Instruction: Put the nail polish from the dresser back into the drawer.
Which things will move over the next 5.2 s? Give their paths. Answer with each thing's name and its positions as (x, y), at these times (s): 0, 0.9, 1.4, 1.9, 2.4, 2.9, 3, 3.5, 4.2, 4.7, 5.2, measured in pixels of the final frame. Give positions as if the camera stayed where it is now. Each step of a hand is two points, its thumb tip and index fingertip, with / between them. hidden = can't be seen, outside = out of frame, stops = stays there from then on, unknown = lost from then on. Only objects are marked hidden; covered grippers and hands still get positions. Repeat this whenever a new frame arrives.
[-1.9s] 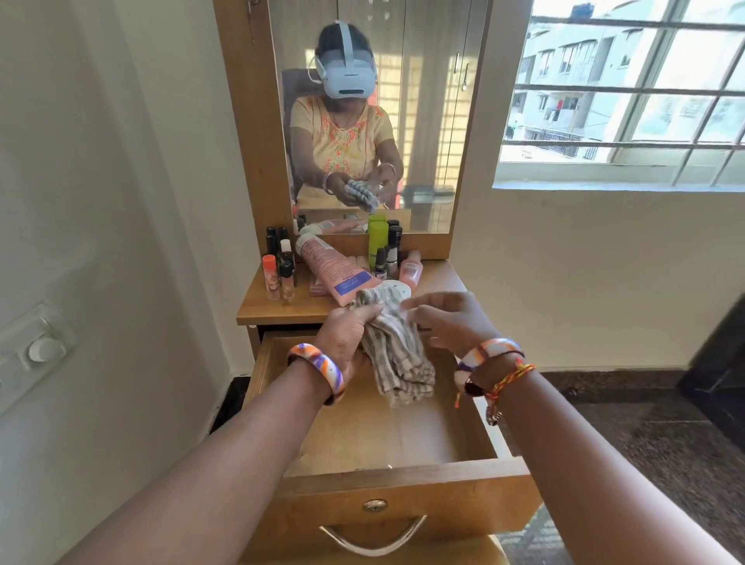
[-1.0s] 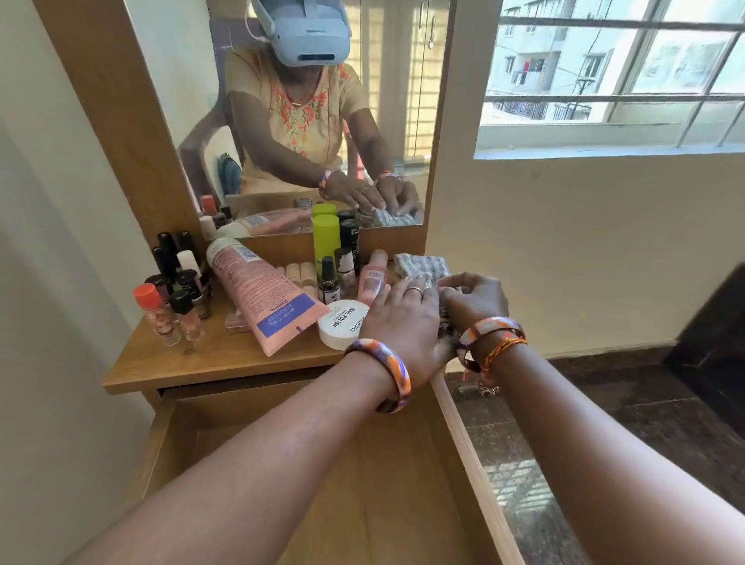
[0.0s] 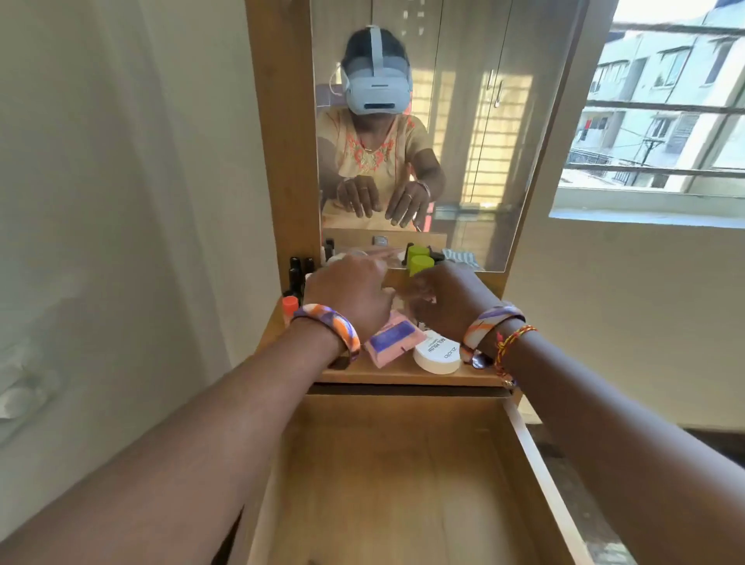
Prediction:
yellow nail polish with black cap: hidden hidden hidden (283, 259) (290, 438) (292, 433) (291, 435) (288, 417) stops
beige nail polish with black cap: hidden hidden (302, 248) (301, 272) (318, 439) (306, 430) (305, 430) (306, 418) stops
green nail polish with black cap: hidden hidden (290, 285) (290, 285) (290, 285) (290, 285) (290, 285) (290, 285) (300, 288) (288, 228) (295, 428)
dark nail polish with white cap: (312, 285) (312, 285) (312, 285) (312, 285) (312, 285) (312, 285) (312, 285) (312, 285) (317, 285) (308, 236) (318, 419)
left hand: (395, 278)/(392, 270) (297, 245)/(291, 252) (280, 202)/(278, 204) (286, 187)/(283, 180) (301, 388)/(299, 388) (287, 386)/(299, 387) (285, 385)/(298, 385) (286, 286)/(286, 291) (291, 264)/(290, 262) (286, 190)/(288, 184) (300, 382)/(306, 367)
right hand: (413, 300)/(402, 298) (304, 260)/(310, 247) (309, 224)/(315, 219) (308, 224)/(305, 215) (325, 399)/(324, 400) (310, 398)/(310, 388) (312, 397)/(308, 389) (322, 310)/(315, 315) (309, 265)/(314, 255) (323, 205)/(316, 208) (321, 381)/(314, 373)

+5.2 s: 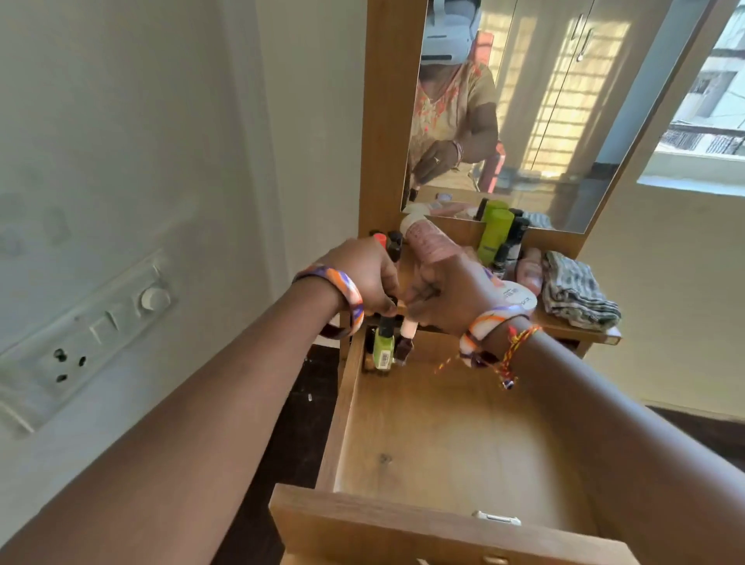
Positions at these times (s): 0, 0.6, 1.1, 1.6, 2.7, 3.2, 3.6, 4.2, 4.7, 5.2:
green nail polish with black cap: (383, 347) (368, 371) (365, 380) (370, 369) stops
dark nail polish with white cap: (405, 341) (384, 374) stops
clear nail polish with wide black cap: (372, 242) (372, 242) (372, 242) hidden (380, 194) (398, 280) (380, 388) (371, 405) (368, 407) hidden
pinkish clear nail polish with wide black cap: (394, 241) (394, 241) (394, 241) (394, 241) (410, 202) (420, 292) (396, 401) (389, 416) (388, 420) (380, 408)
left hand: (395, 306)/(397, 296) (368, 339)/(377, 325) (363, 335)/(372, 330) (371, 209)/(377, 205) (375, 179)/(387, 164) (421, 259)/(405, 253) (398, 375)/(391, 363) (377, 403)/(381, 376) (367, 404)/(374, 373) (365, 391)/(370, 363)
right hand: (410, 310)/(403, 303) (388, 353)/(381, 346) (380, 357)/(373, 351) (422, 231)/(406, 230) (422, 190)/(413, 184) (420, 263)/(423, 263) (394, 382)/(397, 375) (388, 414)/(383, 387) (386, 429)/(396, 392) (387, 431)/(385, 392)

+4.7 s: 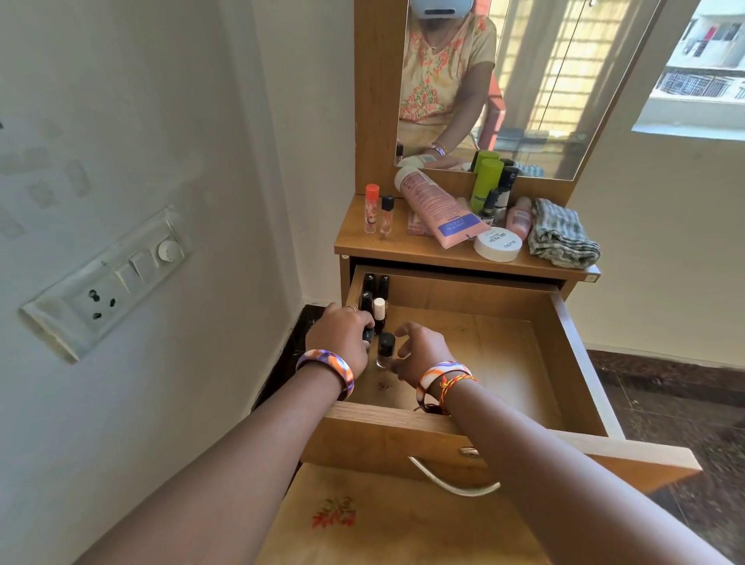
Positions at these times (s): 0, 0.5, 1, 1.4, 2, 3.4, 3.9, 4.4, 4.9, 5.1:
pink lip balm with orange cap: (371, 207) (371, 207) (371, 207) (371, 207) (371, 207) (371, 318) (373, 338) (369, 346) (370, 359) (368, 363)
slim peach vial with black cap: (385, 217) (385, 217) (385, 217) (385, 217) (385, 217) (416, 309) (400, 337) (387, 358) (382, 363) (381, 365)
left hand: (366, 335)/(372, 311) (364, 326)/(368, 303) (367, 325)/(368, 295) (378, 322)/(373, 291) (366, 251)/(352, 219) (391, 313)/(381, 315) (388, 335)/(377, 313) (376, 342)/(373, 333) (370, 343)/(369, 332) (366, 346)/(370, 336)
right hand: (384, 359)/(393, 329) (385, 360)/(383, 330) (390, 360)/(385, 332) (404, 346)/(397, 326) (418, 282)/(405, 260) (420, 290)/(418, 290) (405, 313)/(404, 313) (388, 340)/(388, 338) (379, 365)/(375, 347) (378, 367)/(372, 348)

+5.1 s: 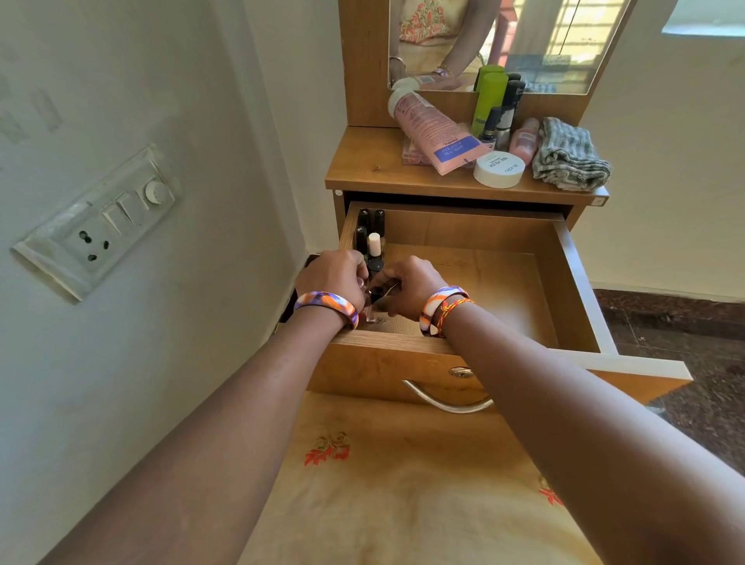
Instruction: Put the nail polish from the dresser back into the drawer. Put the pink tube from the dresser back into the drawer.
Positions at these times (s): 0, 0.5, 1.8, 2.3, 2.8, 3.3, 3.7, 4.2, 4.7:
large pink tube: (436, 133) (436, 133) (436, 133) (436, 133) (438, 126) (481, 183) (495, 276) (470, 327) (468, 333)
left hand: (361, 280)/(364, 270) (361, 283)/(364, 267) (415, 203)/(408, 176) (440, 155)/(440, 158) (434, 146)/(429, 151) (416, 153)/(412, 173) (444, 285)/(446, 267) (429, 335)/(432, 319) (435, 333)/(436, 319)
right hand: (373, 300)/(368, 283) (371, 300)/(367, 282) (432, 215)/(436, 214) (451, 166)/(449, 171) (454, 153)/(453, 157) (557, 179)/(561, 188) (559, 278)/(553, 268) (539, 334)/(530, 319) (537, 334)/(536, 321)

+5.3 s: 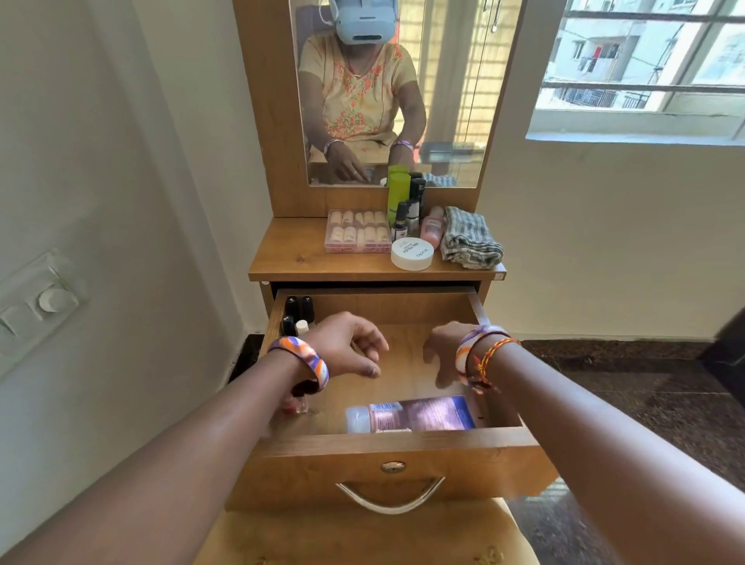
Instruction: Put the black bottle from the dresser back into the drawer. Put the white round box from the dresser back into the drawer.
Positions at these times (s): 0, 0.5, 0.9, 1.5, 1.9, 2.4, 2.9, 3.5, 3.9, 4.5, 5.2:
small dark bottle with white label: (400, 221) (400, 221) (401, 225) (393, 189) (401, 181) (417, 239) (430, 325) (439, 321) (440, 316) hidden hidden
black bottle: (416, 195) (416, 195) (416, 195) (416, 195) (426, 169) (437, 235) (458, 319) stops
white round box: (412, 253) (412, 253) (412, 253) (412, 253) (412, 253) (412, 253) (412, 253) (412, 253) (412, 253) (415, 253) (419, 305)
left hand: (383, 373)/(387, 352) (400, 211)/(392, 202) (403, 213)/(396, 210) (399, 168)/(391, 167) (405, 159)/(395, 159) (427, 217)/(420, 213) (434, 315)/(434, 306) (436, 307)/(443, 297) (436, 309)/(435, 300) (401, 253)/(396, 242) (401, 299)/(398, 295)
right hand: (436, 377)/(431, 357) (430, 201)/(415, 194) (439, 176)/(422, 169) (414, 183)/(412, 176) (433, 147)/(425, 142) (433, 196)/(436, 200) (458, 299)/(451, 292) (463, 294)/(453, 286) (466, 296)/(453, 285) (427, 248)/(424, 261) (431, 303)/(435, 298)

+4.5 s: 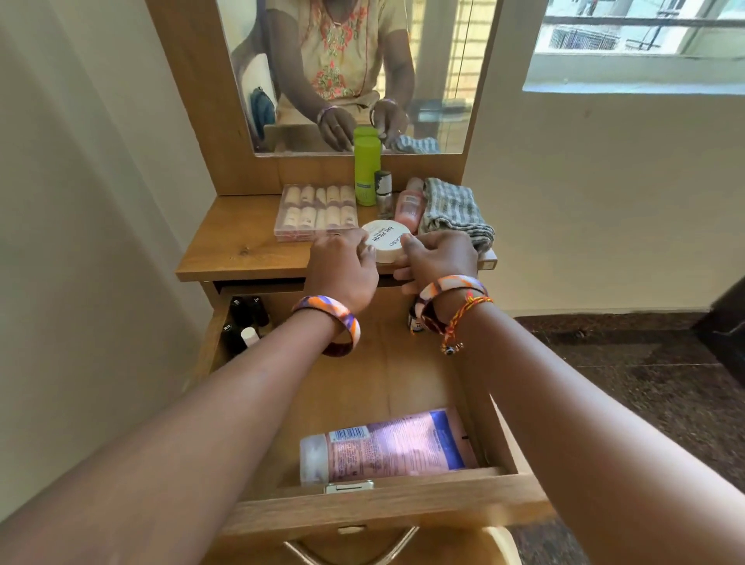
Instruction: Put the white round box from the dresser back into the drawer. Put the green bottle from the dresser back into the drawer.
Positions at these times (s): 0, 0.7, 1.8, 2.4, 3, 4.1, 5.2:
white round box: (385, 240) (390, 306) hidden (437, 379) stops
lime green bottle: (367, 170) (367, 170) (367, 170) (367, 170) (368, 174) (302, 304) (221, 432)
nail polish with silver cap: (384, 195) (384, 195) (384, 195) (384, 195) (383, 196) (348, 329) (266, 440)
left hand: (367, 242)/(363, 227) (367, 300)/(365, 294) (404, 375)/(417, 372) (379, 243)/(372, 215) (376, 128)/(369, 114) (315, 262)/(291, 258) (235, 421)/(198, 408)
right hand: (400, 233)/(397, 249) (404, 304)/(408, 299) (414, 364)/(415, 352) (413, 272)/(413, 266) (376, 179)/(374, 168) (344, 312)/(338, 303) (249, 446)/(259, 407)

